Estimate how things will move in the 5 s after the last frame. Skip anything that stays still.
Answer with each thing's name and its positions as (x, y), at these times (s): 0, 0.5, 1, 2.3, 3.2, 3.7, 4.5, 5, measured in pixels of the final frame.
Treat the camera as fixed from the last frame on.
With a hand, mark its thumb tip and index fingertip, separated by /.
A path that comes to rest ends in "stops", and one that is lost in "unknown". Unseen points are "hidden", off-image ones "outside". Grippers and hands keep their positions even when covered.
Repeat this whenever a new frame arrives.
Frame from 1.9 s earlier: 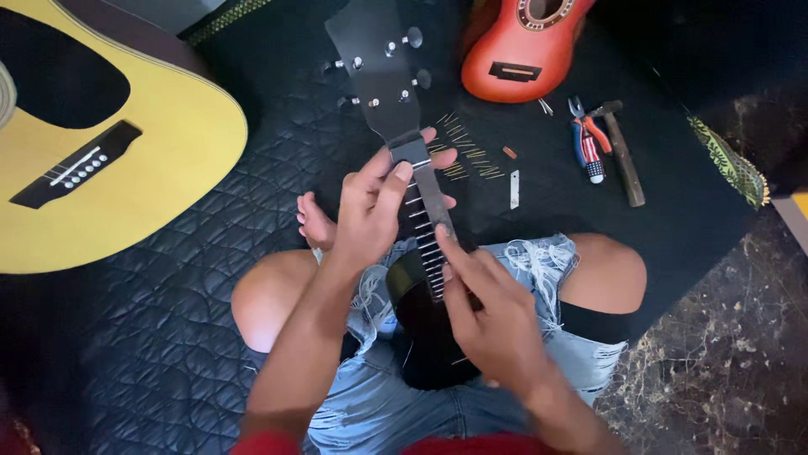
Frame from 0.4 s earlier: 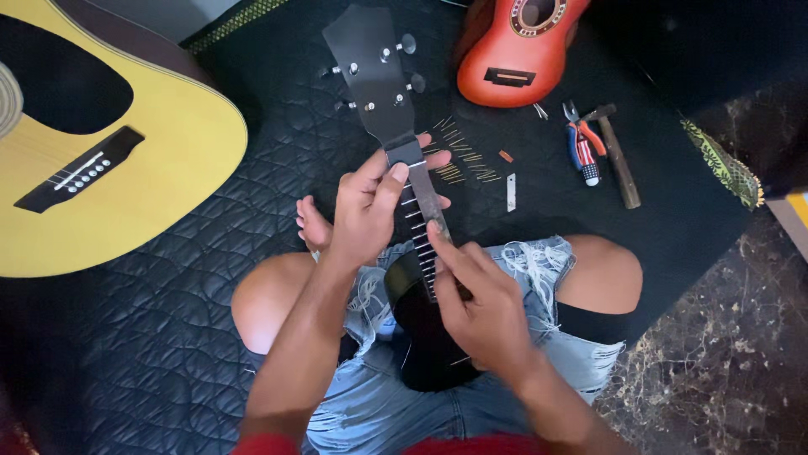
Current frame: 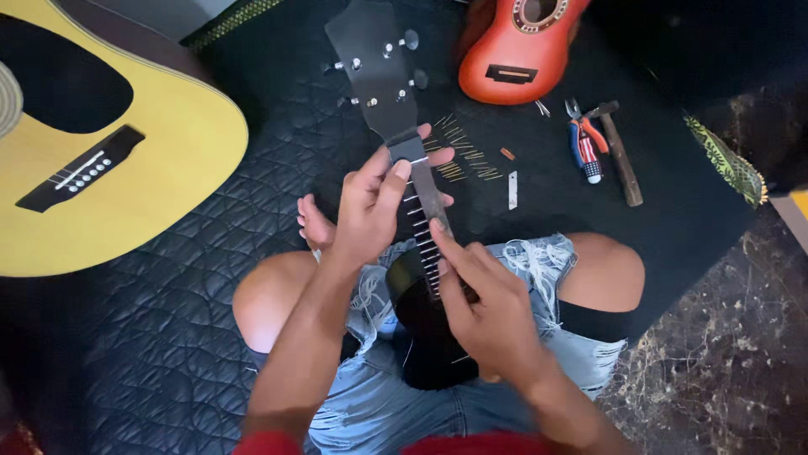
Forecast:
flat metal file with wooden handle: (446, 243) (434, 242) (439, 240) (477, 215) (455, 254) (457, 255) (454, 258) (484, 251)
right hand: (443, 265)/(433, 223) (436, 269)/(424, 226) (439, 265)/(429, 220) (465, 221)/(485, 164) (441, 253)/(440, 205) (437, 249)/(435, 198) (434, 250)/(431, 201) (461, 249)/(479, 197)

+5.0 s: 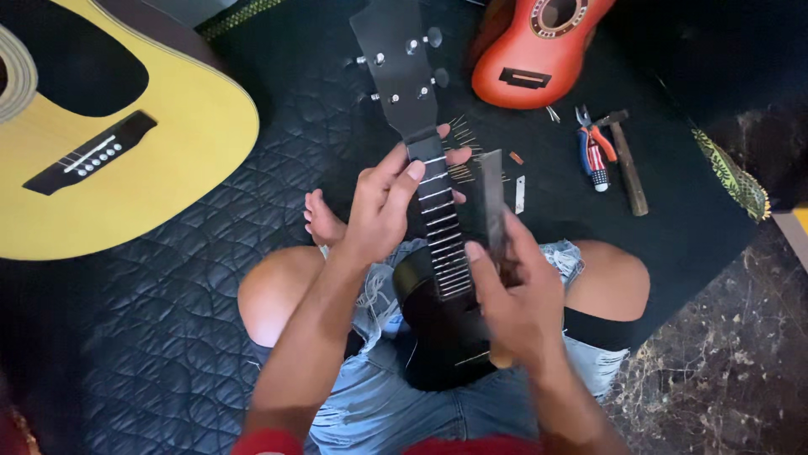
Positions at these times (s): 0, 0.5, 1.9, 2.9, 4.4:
black ukulele: (439, 220) (438, 222) (437, 222) (433, 213) (420, 200)
flat metal file with wooden handle: (499, 253) (486, 178) (473, 178) (555, 188) (503, 174)
silver fret wire: (434, 159) (433, 162) (423, 174) (535, 168) (421, 126)
left hand: (424, 161)/(454, 129) (418, 158)/(444, 148) (410, 176)/(430, 136) (409, 148)/(429, 127) (381, 116)/(411, 142)
right hand: (475, 250)/(496, 198) (457, 172)/(474, 134) (438, 185)/(459, 131) (534, 172)/(543, 155) (485, 158)/(485, 138)

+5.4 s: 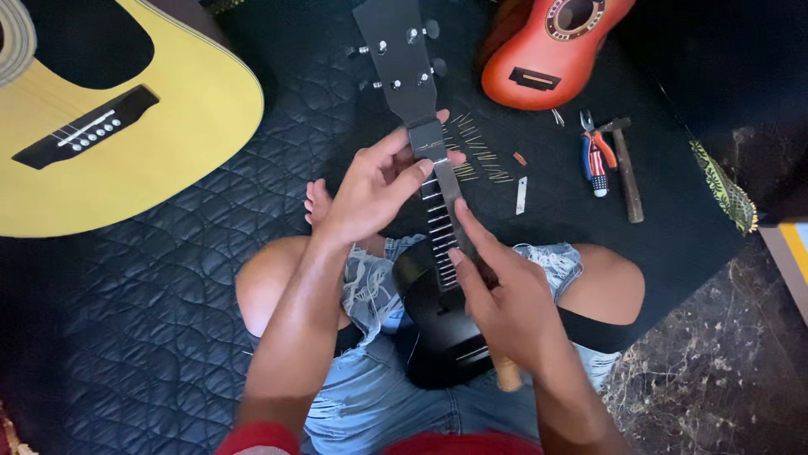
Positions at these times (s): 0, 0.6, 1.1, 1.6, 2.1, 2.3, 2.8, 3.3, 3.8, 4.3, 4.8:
left hand: (442, 163)/(455, 138) (448, 162)/(460, 126) (443, 164)/(456, 128) (440, 166)/(459, 122) (445, 168)/(465, 125) (449, 170)/(466, 126) (450, 166)/(469, 123) (450, 169)/(465, 124) (444, 166)/(461, 123) (444, 170)/(463, 125) (453, 171)/(471, 126)

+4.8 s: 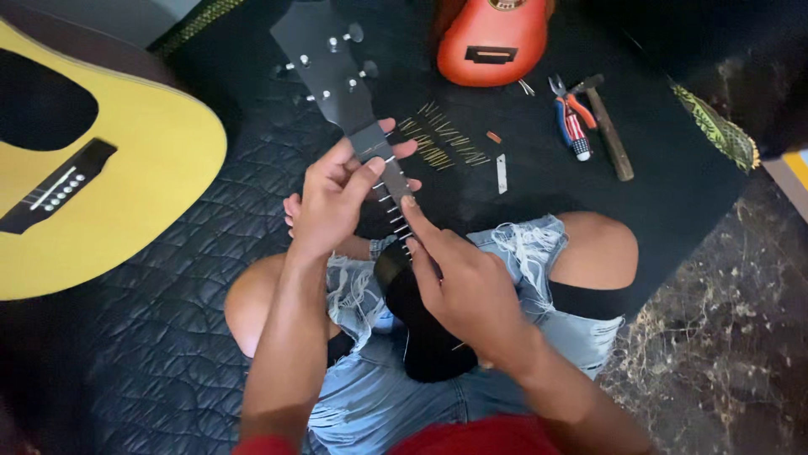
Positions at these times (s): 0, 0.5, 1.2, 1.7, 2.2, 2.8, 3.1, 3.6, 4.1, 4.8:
left hand: (393, 167)/(402, 119) (387, 166)/(397, 126) (395, 160)/(401, 138) (395, 162)/(404, 125) (395, 163)/(407, 129) (391, 166)/(402, 127) (389, 167)/(400, 125) (393, 163)/(405, 127) (388, 168)/(398, 123) (394, 165)/(405, 135)

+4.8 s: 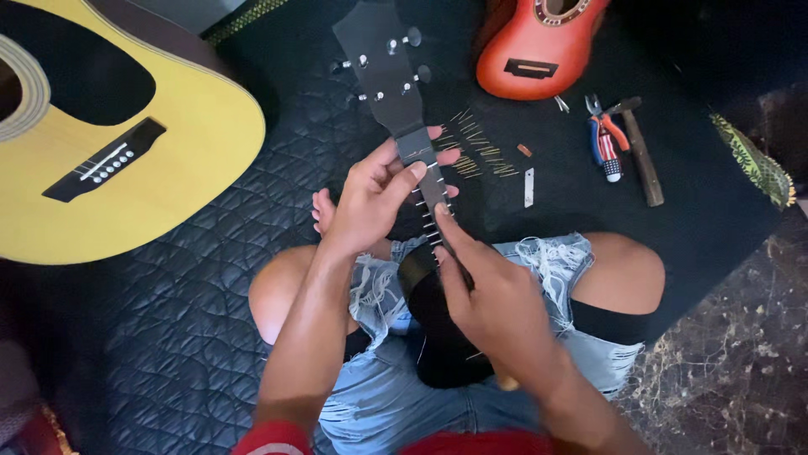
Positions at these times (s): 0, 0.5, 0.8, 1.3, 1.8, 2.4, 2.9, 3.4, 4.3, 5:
left hand: (439, 169)/(452, 140) (439, 167)/(453, 147) (433, 167)/(448, 134) (425, 167)/(439, 127) (435, 168)/(448, 132) (431, 167)/(447, 132) (429, 166)/(445, 130) (436, 165)/(452, 135) stops

